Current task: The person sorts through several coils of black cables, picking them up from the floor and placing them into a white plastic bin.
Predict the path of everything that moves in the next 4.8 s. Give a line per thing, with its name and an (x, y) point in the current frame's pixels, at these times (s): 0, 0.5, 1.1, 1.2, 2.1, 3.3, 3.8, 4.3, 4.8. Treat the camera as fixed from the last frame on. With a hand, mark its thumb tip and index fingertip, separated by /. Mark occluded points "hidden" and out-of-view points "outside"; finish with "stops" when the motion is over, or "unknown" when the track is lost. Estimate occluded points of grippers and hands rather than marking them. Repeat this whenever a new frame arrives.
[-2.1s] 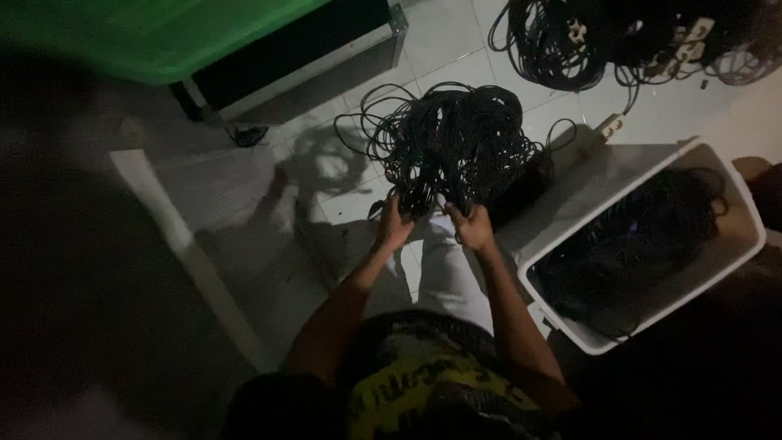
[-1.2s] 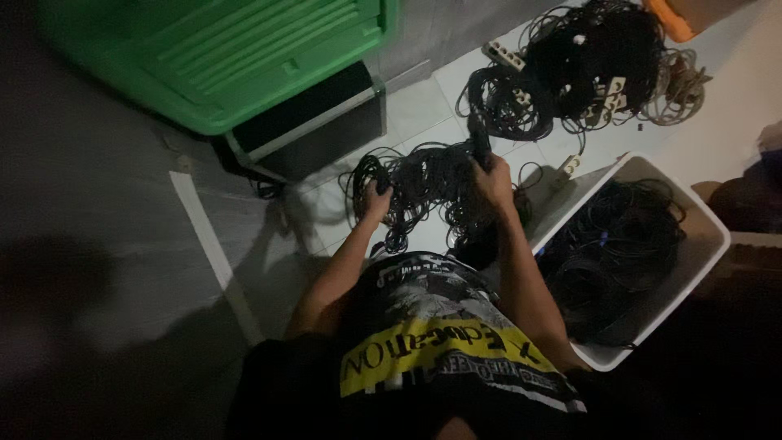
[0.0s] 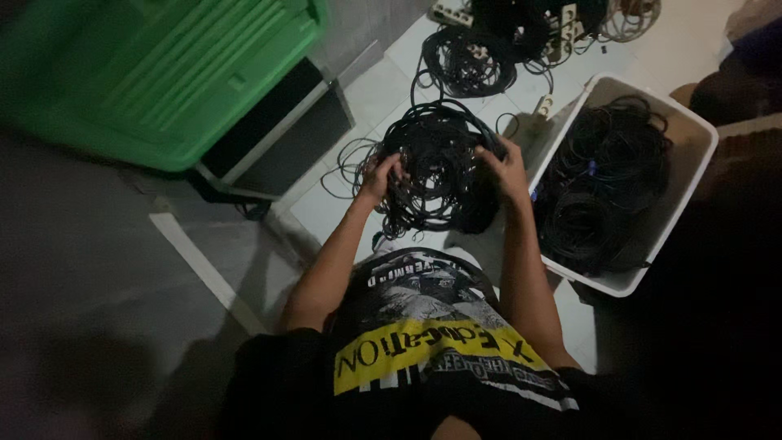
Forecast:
coil of black cable: (437, 164) (479, 180) (502, 220) (505, 222) (550, 267) (577, 274) (612, 261) (584, 256) (547, 258)
left hand: (396, 154)/(398, 173) (458, 156)/(453, 165) (511, 185)/(518, 194) (511, 184)/(524, 192) (582, 225)/(599, 243) (649, 266)/(638, 261) (694, 251)/(677, 242) (661, 231)/(643, 226) (606, 226)/(593, 222)
right hand: (477, 151)/(478, 150) (514, 210)/(530, 187) (523, 263)/(530, 243) (526, 263)/(535, 245) (612, 293)/(606, 297) (658, 288)/(651, 286) (718, 273)/(709, 269) (683, 249)/(666, 256) (621, 240)/(612, 244)

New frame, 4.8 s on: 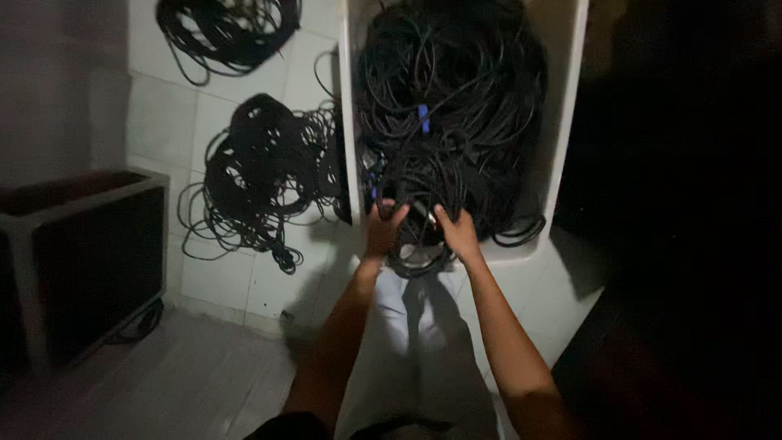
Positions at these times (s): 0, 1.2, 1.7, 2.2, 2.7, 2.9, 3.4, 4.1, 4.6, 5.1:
left hand: (405, 212)/(394, 208) (402, 200)/(379, 184) (406, 221)/(385, 207) (508, 287)/(521, 272) (507, 209)/(520, 191) (505, 193)/(507, 165) (501, 182)/(489, 160) (495, 187)/(497, 167) (446, 157)/(428, 134) (421, 155)/(409, 138)
right hand: (437, 210)/(440, 208) (402, 209)/(413, 188) (429, 212)/(445, 193) (512, 272)/(543, 258) (526, 217)/(535, 209) (505, 206)/(533, 189) (482, 201)/(502, 186) (500, 181)/(521, 168) (439, 144)/(461, 118) (416, 154)/(430, 132)

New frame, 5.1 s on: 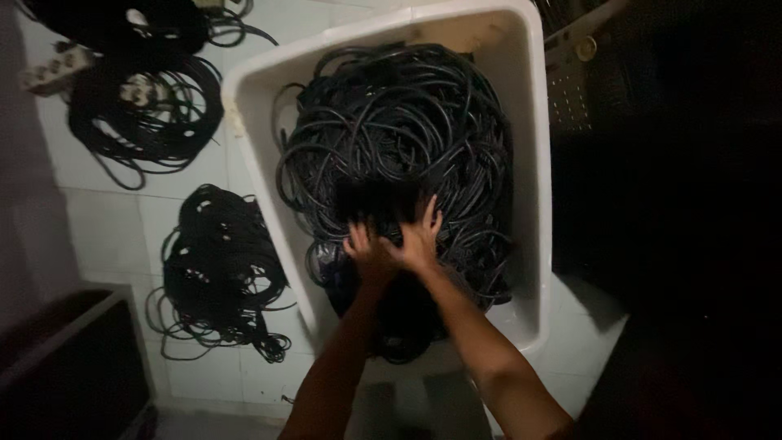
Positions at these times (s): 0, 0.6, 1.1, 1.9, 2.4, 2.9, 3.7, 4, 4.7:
left hand: (388, 236)/(369, 217) (397, 254)/(372, 219) outside outside outside outside outside outside outside
right hand: (379, 239)/(396, 206) (385, 241)/(397, 203) outside outside outside outside outside outside outside

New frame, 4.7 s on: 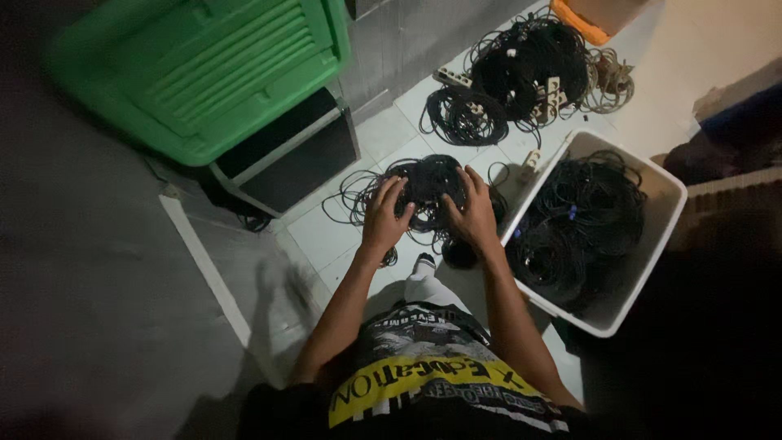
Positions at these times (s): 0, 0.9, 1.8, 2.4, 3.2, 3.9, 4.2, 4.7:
coil of black cable: hidden hidden hidden hidden (397, 215) (403, 222) (409, 215) (423, 182)
left hand: (412, 205)/(404, 178) (435, 46)/(427, 12) (419, 83)/(419, 63) (410, 181)/(409, 167) (398, 223)/(395, 214) (396, 222)/(388, 217) (397, 221)/(389, 214) (407, 180)/(405, 151)
right hand: (445, 198)/(460, 167) (458, 44)/(475, 11) (433, 86)/(447, 72) (422, 185)/(431, 177) (397, 226)/(406, 217) (401, 227)/(402, 236) (409, 218)/(411, 220) (432, 192)/(433, 196)

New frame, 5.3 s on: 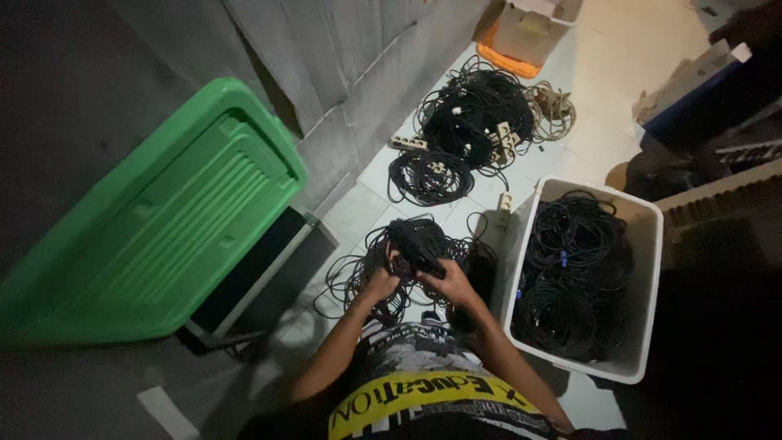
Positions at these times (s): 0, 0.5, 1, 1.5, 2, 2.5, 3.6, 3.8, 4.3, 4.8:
coil of black cable: (413, 249) (412, 245) (405, 247) (415, 239) (405, 238) (412, 236) (412, 235) (419, 231) (423, 224) (414, 238)
left hand: (403, 269)/(397, 245) (399, 253)/(377, 221) (394, 254)/(393, 252) (396, 253)/(393, 248) (403, 249)/(401, 235) (415, 268)/(405, 237) (386, 254)/(394, 253) (393, 263)/(403, 267) (380, 269)/(405, 289) (392, 245)/(402, 244)
right hand: (421, 275)/(427, 279) (425, 264)/(428, 262) (424, 260)/(429, 257) (424, 243)/(427, 240) (408, 240)/(408, 236) (407, 236)/(410, 239) (451, 230)/(451, 250) (460, 225)/(446, 234) (473, 219)/(450, 222) (466, 229)/(444, 232)

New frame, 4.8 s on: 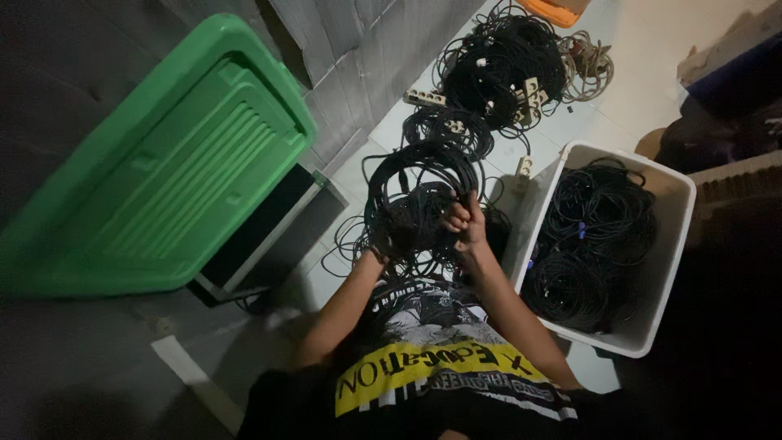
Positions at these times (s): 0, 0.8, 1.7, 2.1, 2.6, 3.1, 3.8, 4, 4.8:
coil of black cable: (422, 202) (392, 223) (387, 222) (393, 212) (407, 206) (400, 219) (418, 270) (446, 296) outside
left hand: (399, 208)/(409, 207) (379, 198)/(393, 189) (359, 200)/(386, 197) (370, 201)/(388, 199) (327, 215)/(338, 204) (331, 224)/(368, 218) (386, 256)/(379, 278) (419, 276)/(406, 296) outside
right hand: (476, 193)/(453, 195) (423, 226)/(419, 226) (415, 230)/(418, 224) (419, 212)/(415, 212) (438, 206)/(435, 206) (420, 214)/(422, 216) (441, 270)/(443, 271) (473, 301)/(474, 295) outside

